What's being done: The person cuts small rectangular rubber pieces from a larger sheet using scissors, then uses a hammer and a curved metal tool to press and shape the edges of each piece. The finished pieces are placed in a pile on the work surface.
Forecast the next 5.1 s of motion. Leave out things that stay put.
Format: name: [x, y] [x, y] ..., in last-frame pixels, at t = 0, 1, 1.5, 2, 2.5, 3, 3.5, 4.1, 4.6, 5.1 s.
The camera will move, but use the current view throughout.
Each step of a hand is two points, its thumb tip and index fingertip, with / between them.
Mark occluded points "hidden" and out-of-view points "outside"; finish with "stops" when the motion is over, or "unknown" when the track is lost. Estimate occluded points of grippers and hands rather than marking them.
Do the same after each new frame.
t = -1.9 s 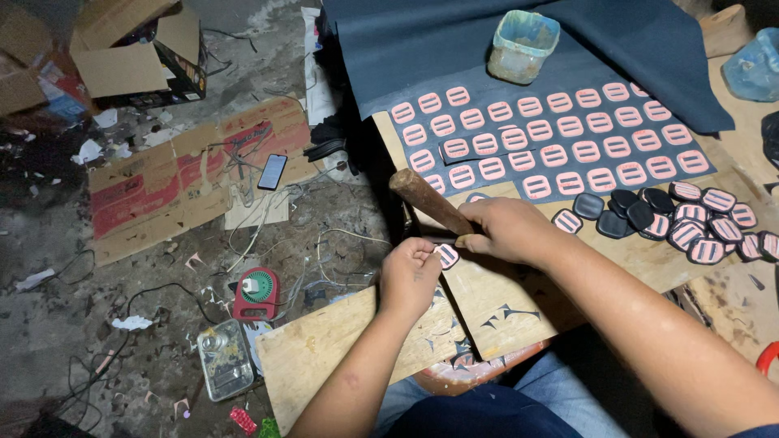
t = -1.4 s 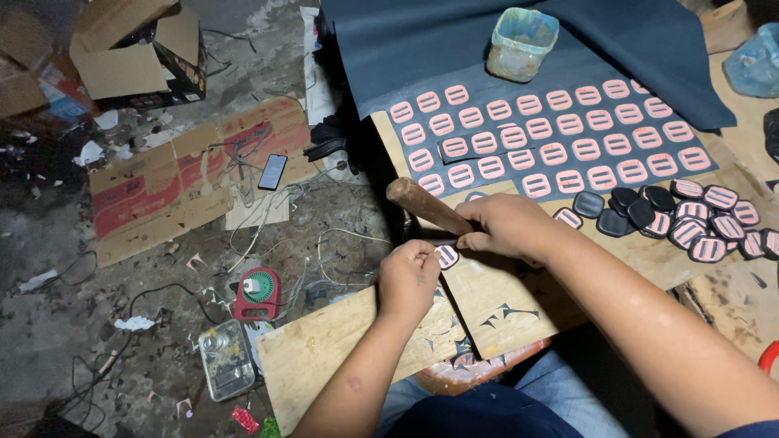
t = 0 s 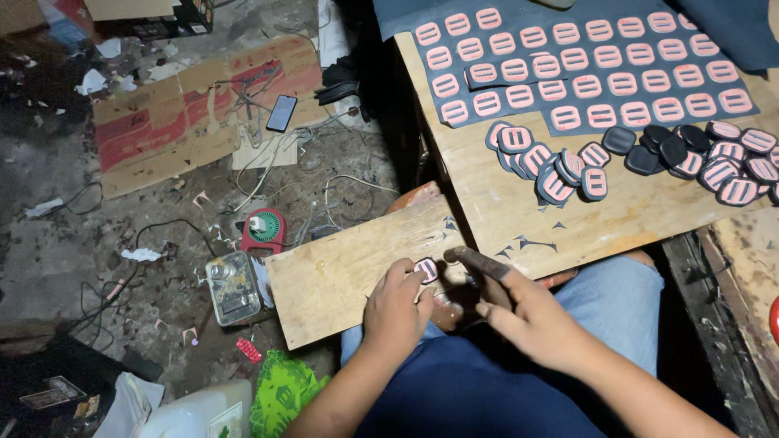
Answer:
wooden-handled hammer: [493, 290] [452, 277] [465, 270] [461, 280] [470, 280] [471, 282] [463, 287] [472, 282] [474, 286] [475, 292]
left hand: [431, 289]/[425, 275] [431, 288]/[433, 278] [431, 286]/[424, 274] [436, 280]/[413, 254] [429, 287]/[414, 257] [437, 292]/[413, 257] [434, 294]/[413, 264] stops
right hand: [479, 312]/[467, 262] [446, 290]/[441, 255] [456, 286]/[459, 252] [451, 292]/[453, 265] [455, 294]/[458, 267] [461, 297]/[465, 272] [461, 301]/[458, 279] [466, 297]/[468, 296] [467, 302]/[461, 278] [470, 308]/[463, 285]

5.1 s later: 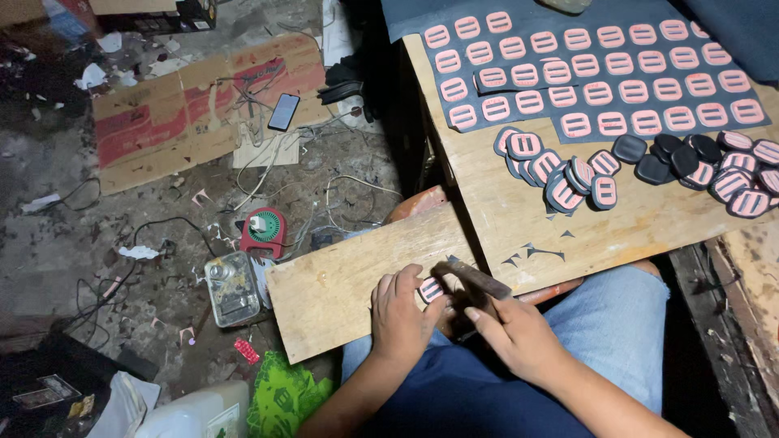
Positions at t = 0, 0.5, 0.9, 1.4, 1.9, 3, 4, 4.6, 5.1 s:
wooden-handled hammer: [480, 299] [520, 276] [527, 296] [547, 277] [577, 274] [557, 291] [588, 275] [594, 283] [597, 282]
pink and black rubber buckle piece: [431, 290] [427, 279] [455, 275] [459, 275] [466, 288] [461, 302] [479, 293] [474, 278] [461, 270]
left hand: [445, 302]/[419, 268] [425, 277]/[417, 262] [457, 276]/[452, 262] [468, 279]/[457, 242] [472, 292]/[461, 249] [470, 307]/[463, 262] [472, 301]/[465, 253] [468, 277]/[465, 261] [460, 272]/[447, 257]
right hand: [475, 315]/[467, 292] [515, 289]/[503, 281] [528, 275]/[513, 275] [548, 284]/[533, 272] [560, 293]/[550, 286] [549, 307]/[536, 293] [584, 292]/[565, 286] stops

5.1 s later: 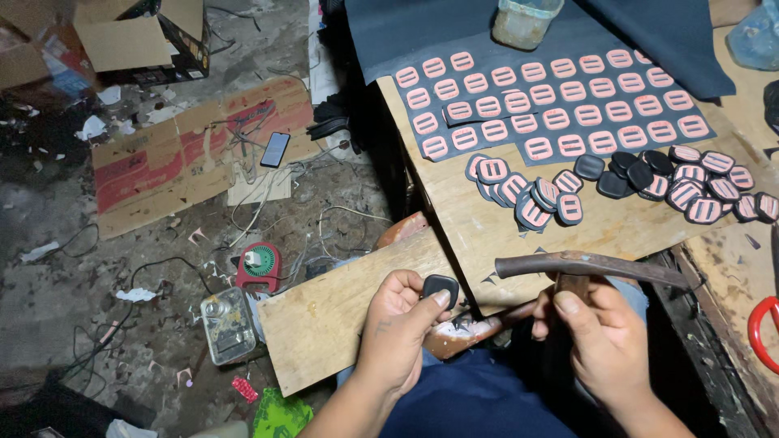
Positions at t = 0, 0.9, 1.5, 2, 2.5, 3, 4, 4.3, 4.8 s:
wooden-handled hammer: [572, 294] [519, 288] [527, 289] [539, 290] [539, 290] [516, 278] [496, 198] [430, 155] [443, 168]
pink and black rubber buckle piece: [439, 291] [447, 282] [477, 303] [635, 174] [631, 157] stops
pink and black rubber buckle piece: hidden hidden hidden hidden [573, 201] [445, 257] [435, 201] [435, 206] [438, 211]
left hand: [442, 294]/[429, 280] [439, 291]/[436, 279] [459, 320]/[471, 310] [441, 302]/[452, 283] [446, 308]/[446, 293] [442, 257]/[449, 254] [436, 196]/[436, 195] stops
right hand: [565, 301]/[548, 298] [512, 302]/[520, 272] [512, 299]/[507, 275] [624, 187]/[634, 176] [576, 210]/[583, 196] [525, 316]/[526, 269] [476, 233]/[481, 222] [454, 192]/[458, 170] [461, 206]/[469, 188]

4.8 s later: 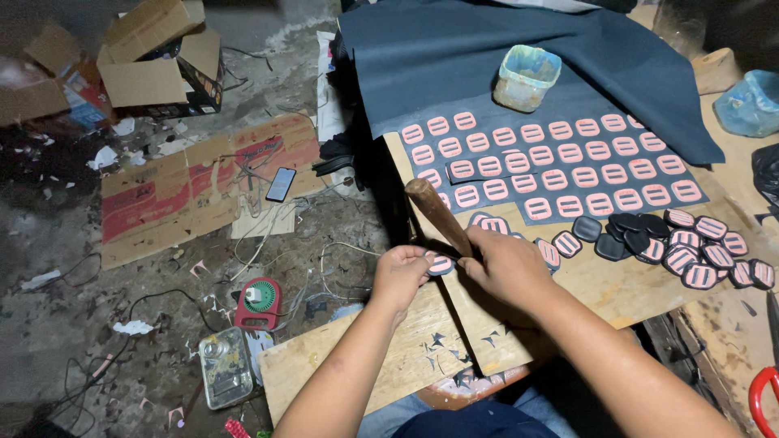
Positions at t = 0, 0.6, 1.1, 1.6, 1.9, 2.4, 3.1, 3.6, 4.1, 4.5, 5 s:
right hand: [463, 263]/[471, 245] [461, 254]/[463, 233] [461, 255]/[461, 232] [464, 257]/[463, 234] [465, 257]/[466, 240] [467, 258]/[469, 240] [461, 259]/[465, 240] [465, 262]/[471, 245] [468, 258]/[468, 243] stops

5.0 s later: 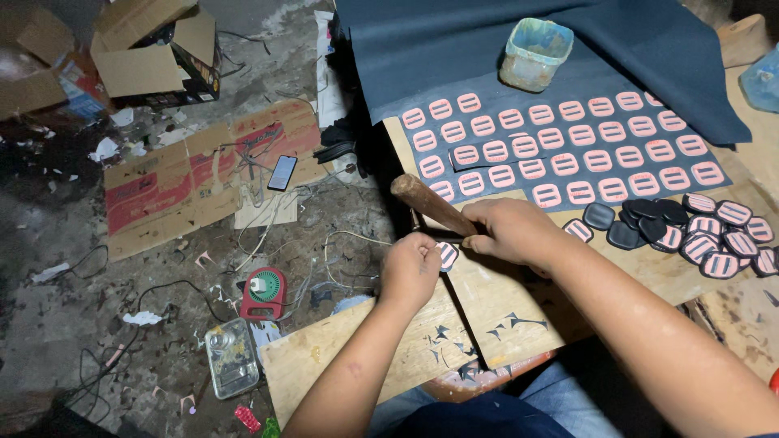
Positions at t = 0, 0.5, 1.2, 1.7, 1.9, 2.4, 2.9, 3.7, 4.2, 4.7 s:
wooden-handled hammer: [442, 213] [448, 215] [457, 217] [457, 216] [455, 212] [448, 211] [450, 215] [462, 217] [458, 213] [453, 211]

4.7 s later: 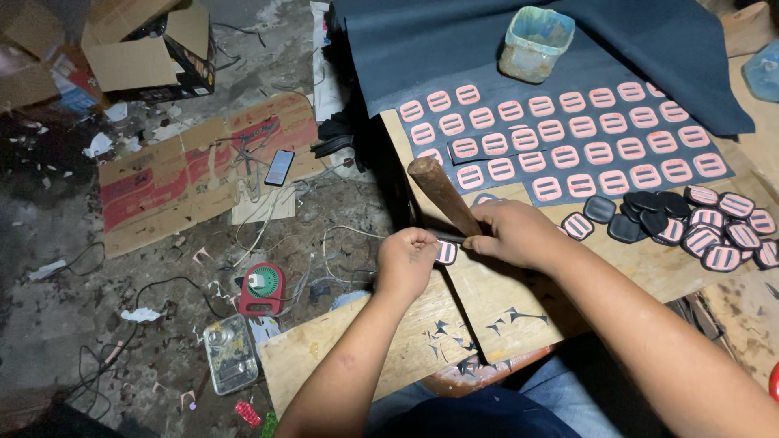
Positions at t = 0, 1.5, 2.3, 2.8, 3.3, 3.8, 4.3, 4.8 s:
wooden-handled hammer: [452, 204] [449, 207] [452, 216] [599, 322] [512, 429] [500, 384] [468, 378] [469, 375]
pink and black rubber buckle piece: [446, 252] [444, 252] [449, 252] [437, 314] [431, 359] [433, 365] stops
left hand: [439, 242]/[437, 243] [441, 251]/[433, 248] [441, 249]/[425, 242] [432, 315]/[427, 311] [436, 385]/[431, 367] [434, 387]/[437, 370] stops
right hand: [470, 249]/[473, 231] [471, 248]/[477, 232] [483, 248]/[479, 231] [538, 311]/[547, 281] outside/[496, 386] [497, 401]/[488, 367] [469, 395]/[462, 362] [470, 392]/[464, 363]

